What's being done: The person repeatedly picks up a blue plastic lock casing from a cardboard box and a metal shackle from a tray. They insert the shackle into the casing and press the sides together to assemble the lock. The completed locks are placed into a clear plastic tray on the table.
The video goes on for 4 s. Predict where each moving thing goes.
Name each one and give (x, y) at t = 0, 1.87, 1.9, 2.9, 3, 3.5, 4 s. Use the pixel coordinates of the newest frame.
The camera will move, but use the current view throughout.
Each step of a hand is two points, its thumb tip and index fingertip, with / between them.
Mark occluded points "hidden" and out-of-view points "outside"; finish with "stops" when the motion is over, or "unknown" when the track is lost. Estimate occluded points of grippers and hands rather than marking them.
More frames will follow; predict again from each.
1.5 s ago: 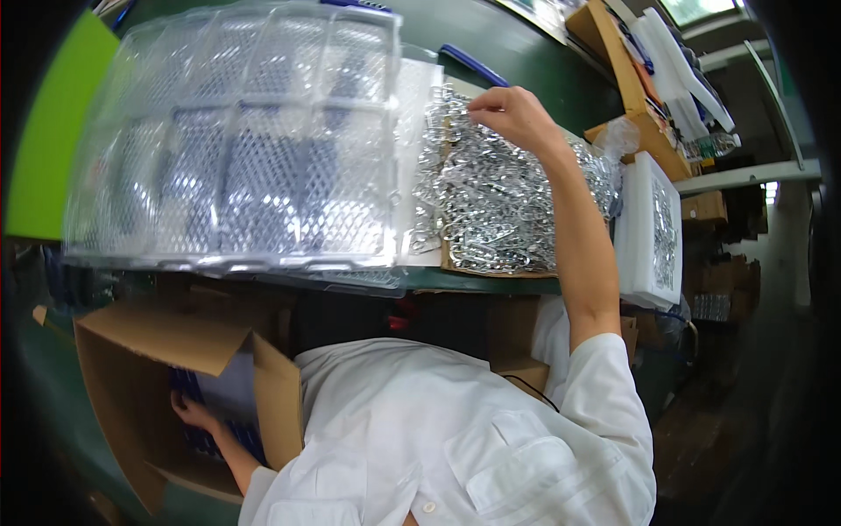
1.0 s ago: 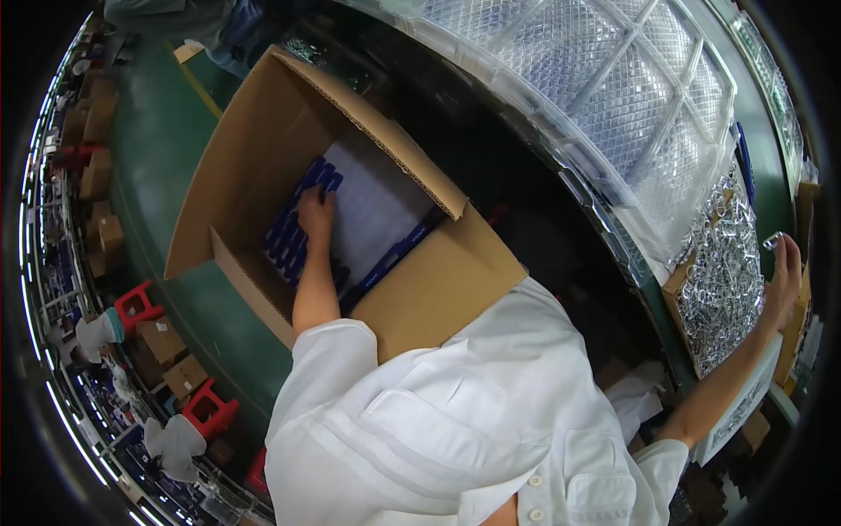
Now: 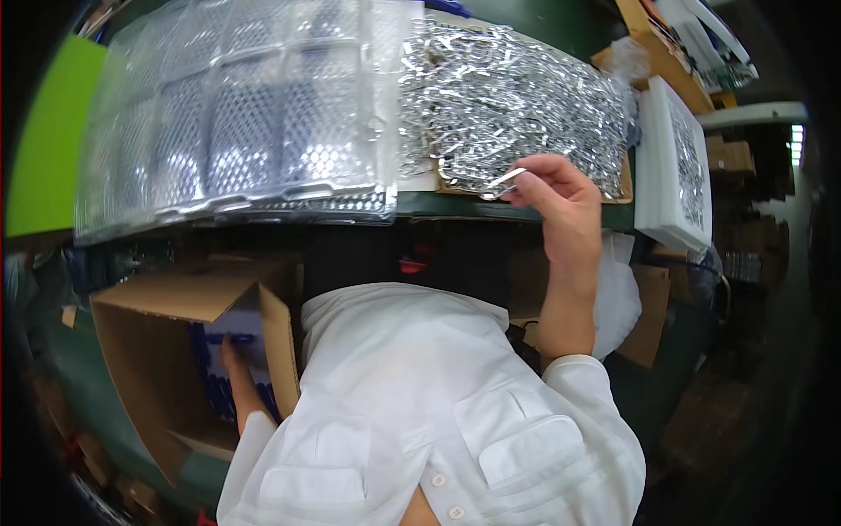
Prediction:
blue plastic casing: (230, 339) (439, 254) (443, 257) (454, 248) (455, 249) (452, 244) (454, 282)
chrome oval metal insert: (503, 183) (460, 258) (459, 258) (449, 253) (452, 252) (449, 242) (463, 282)
left hand: (227, 327)/(232, 330) (423, 282)/(448, 240) (424, 283)/(449, 242) (440, 266)/(444, 266) (443, 261)/(443, 273) (439, 258)/(438, 264) (415, 311)/(428, 258)
right hand: (520, 178)/(519, 164) (487, 249)/(495, 240) (483, 249)/(491, 241) (467, 240)/(483, 209) (465, 241)/(478, 215) (461, 234)/(478, 209) (490, 303)/(500, 238)

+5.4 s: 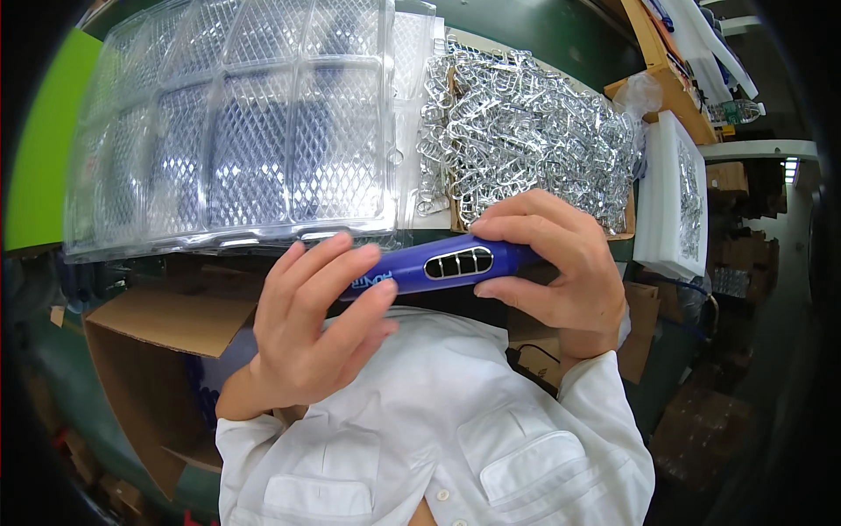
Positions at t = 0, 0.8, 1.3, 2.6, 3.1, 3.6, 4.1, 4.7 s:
blue plastic casing: (434, 266) (436, 321) (448, 314) (461, 0) (461, 0) (461, 0) hidden hidden
chrome oval metal insert: (459, 263) (460, 322) (483, 318) hidden hidden hidden hidden hidden
blue plastic casing: hidden hidden hidden hidden (196, 346) (241, 340) (217, 358) (360, 321)
chrome oval metal insert: hidden hidden hidden hidden (537, 53) (556, 229) (486, 266) (512, 323)
left hand: (381, 321)/(386, 287) (411, 340)/(427, 324) (421, 345)/(429, 319) (199, 388)/(196, 384) (205, 356)/(198, 354) (235, 336)/(231, 327) (213, 351)/(209, 347) (359, 344)/(375, 306)
right hand: (482, 294)/(484, 229) (487, 346)/(492, 296) (500, 340)/(512, 291) (492, 61)/(488, 53) (547, 50)/(543, 41) (569, 224)/(565, 209) (506, 255)/(504, 241) (525, 309)/(537, 297)

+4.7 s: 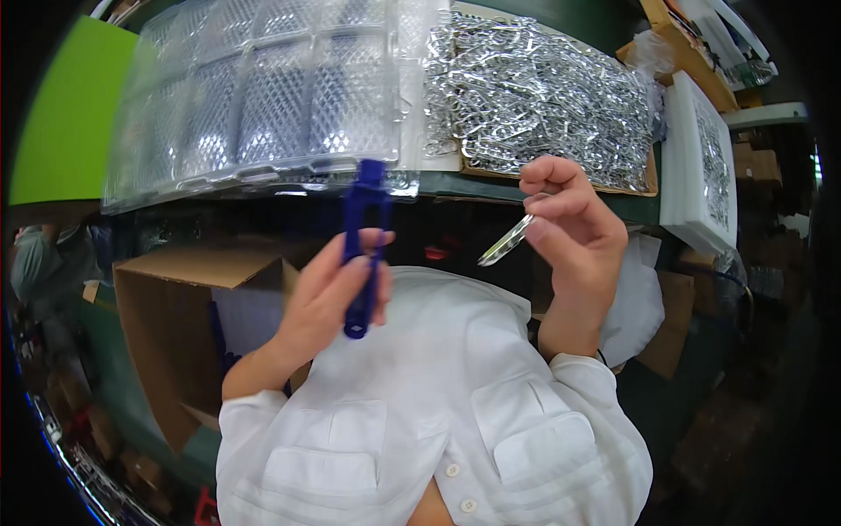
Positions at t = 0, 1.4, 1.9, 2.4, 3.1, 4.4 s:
blue plastic casing: (364, 247) (468, 230) (461, 211) (461, 223) (464, 226) (467, 239)
chrome oval metal insert: (507, 241) (467, 232) (449, 225) (472, 223) (463, 226) (467, 238)
left hand: (360, 267)/(381, 237) (438, 260)/(458, 227) (441, 245)/(457, 214) (434, 253)/(454, 223) (437, 256)/(457, 229) (457, 251)/(451, 256)
right hand: (521, 227)/(531, 211) (490, 218)/(498, 218) (456, 239)/(471, 239) (496, 222)/(508, 221) (490, 219)/(501, 219) (493, 230)/(514, 207)

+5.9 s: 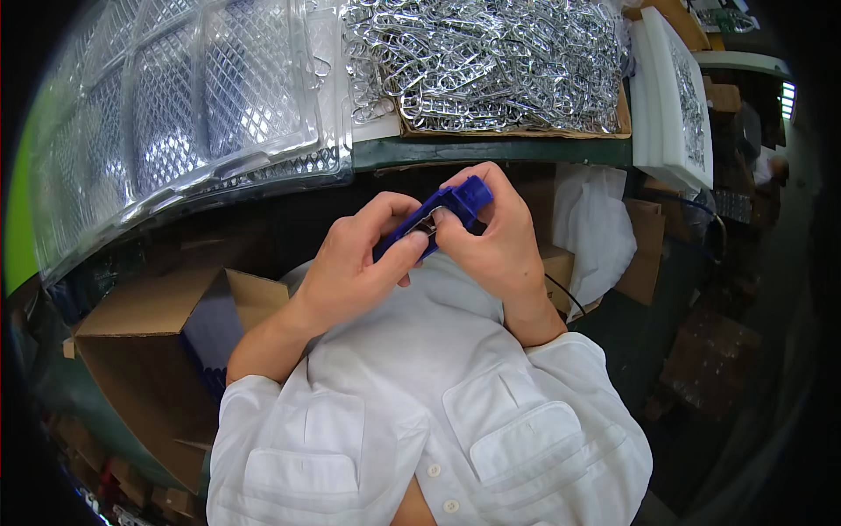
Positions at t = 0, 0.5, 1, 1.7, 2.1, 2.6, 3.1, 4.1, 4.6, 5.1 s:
blue plastic casing: (428, 224) (434, 228) (429, 224) (420, 198) (422, 212) (424, 204) (451, 176) (423, 193) (427, 243) (415, 250)
chrome oval metal insert: (426, 225) (432, 228) (429, 224) (433, 223) (458, 225) (439, 217) (448, 199) (429, 205) (450, 250) (437, 250)
left hand: (417, 234)/(422, 223) (416, 230)/(416, 226) (420, 238)/(419, 225) (425, 237)/(421, 208) (428, 252)/(438, 201) (421, 242)/(429, 201) (434, 208)/(420, 202) (423, 211)/(424, 216) (405, 288)/(411, 219) (383, 298)/(388, 232)
right hand: (439, 213)/(449, 190) (434, 222)/(444, 196) (441, 214)/(444, 174) (462, 212)/(476, 200) (490, 210)/(502, 208) (464, 204)/(475, 201) (468, 185)/(481, 184) (439, 187)/(431, 175) (481, 281)/(480, 198) (467, 275)/(460, 214)

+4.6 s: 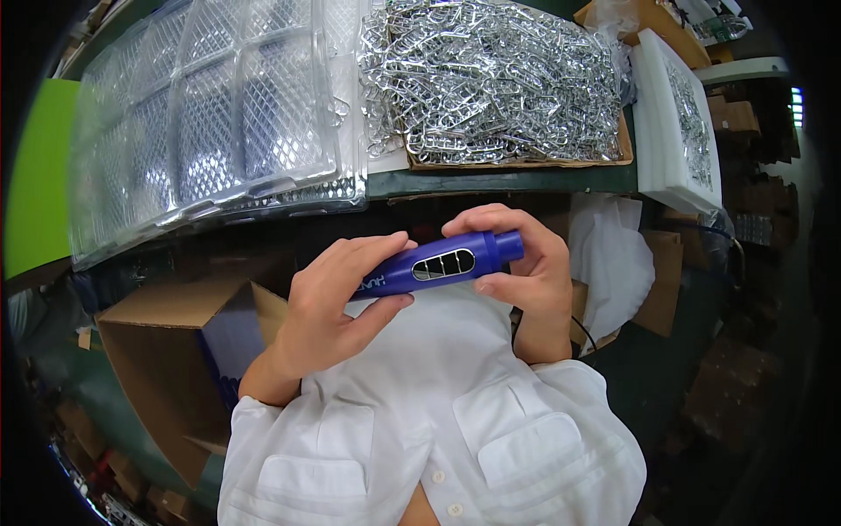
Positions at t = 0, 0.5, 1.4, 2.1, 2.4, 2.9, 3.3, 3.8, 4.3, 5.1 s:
blue plastic casing: (431, 264) (419, 270) outside stops
blue plastic casing: hidden hidden hidden (213, 343) (212, 353) (250, 329) (199, 354) (399, 259) (428, 246) (435, 233)
chrome oval metal insert: hidden hidden hidden (553, 61) (500, 139) (493, 136) (513, 167) (450, 241) (430, 250) (433, 232)
left hand: (405, 299)/(408, 237) (386, 307)/(389, 247) (202, 374)/(197, 369) (219, 353)/(209, 350) (216, 349)/(205, 347) (234, 314)/(228, 319) (185, 356)/(187, 341) (371, 265)/(408, 236) (405, 286)/(430, 240) (421, 247)/(419, 262)
right hand: (471, 294)/(469, 221) (461, 291)/(451, 235) (453, 7)/(447, 4) (563, 52)/(554, 43) (512, 131)/(506, 118) (518, 142)/(518, 126) (528, 163)/(536, 148) (471, 220)/(485, 203) (453, 235)/(462, 229) (440, 223)/(447, 204)

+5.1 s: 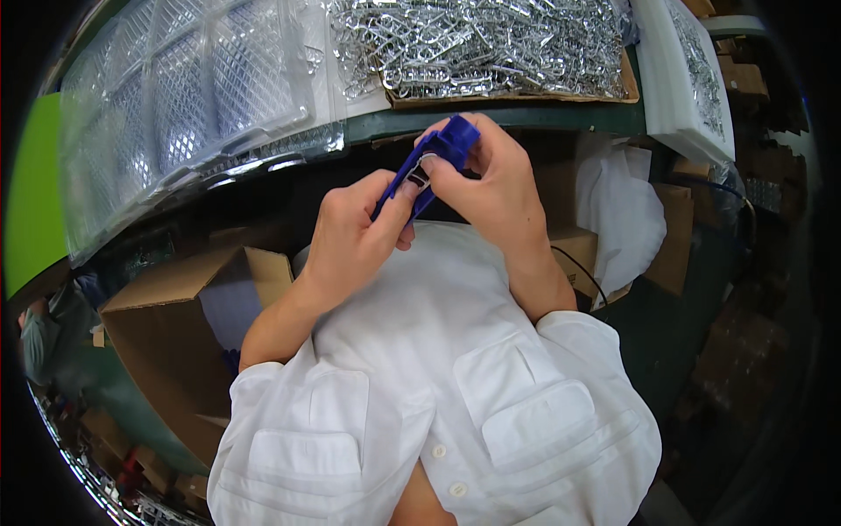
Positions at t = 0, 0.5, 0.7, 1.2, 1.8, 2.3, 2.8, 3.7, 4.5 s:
blue plastic casing: (423, 174) (421, 177) (431, 180) (427, 176) (402, 226) (345, 198) (320, 229) (399, 179) (418, 154)
chrome oval metal insert: (420, 172) (417, 179) (427, 182) (425, 176) (417, 226) (361, 196) (328, 229) (400, 162) (418, 148)
left hand: (408, 189)/(409, 207) (407, 183)/(413, 185) (410, 188)/(414, 182) (413, 193)/(418, 181) (377, 262)/(362, 194) (337, 242)/(302, 193) (316, 264)/(301, 235) (338, 208)/(380, 177) (387, 201)/(394, 160)
right hand: (427, 161)/(434, 141) (426, 169)/(432, 146) (437, 176)/(441, 150) (436, 165)/(437, 150) (448, 251)/(441, 190) (405, 217)/(383, 151) (368, 248)/(331, 181) (436, 178)/(422, 120) (436, 124)/(406, 126)

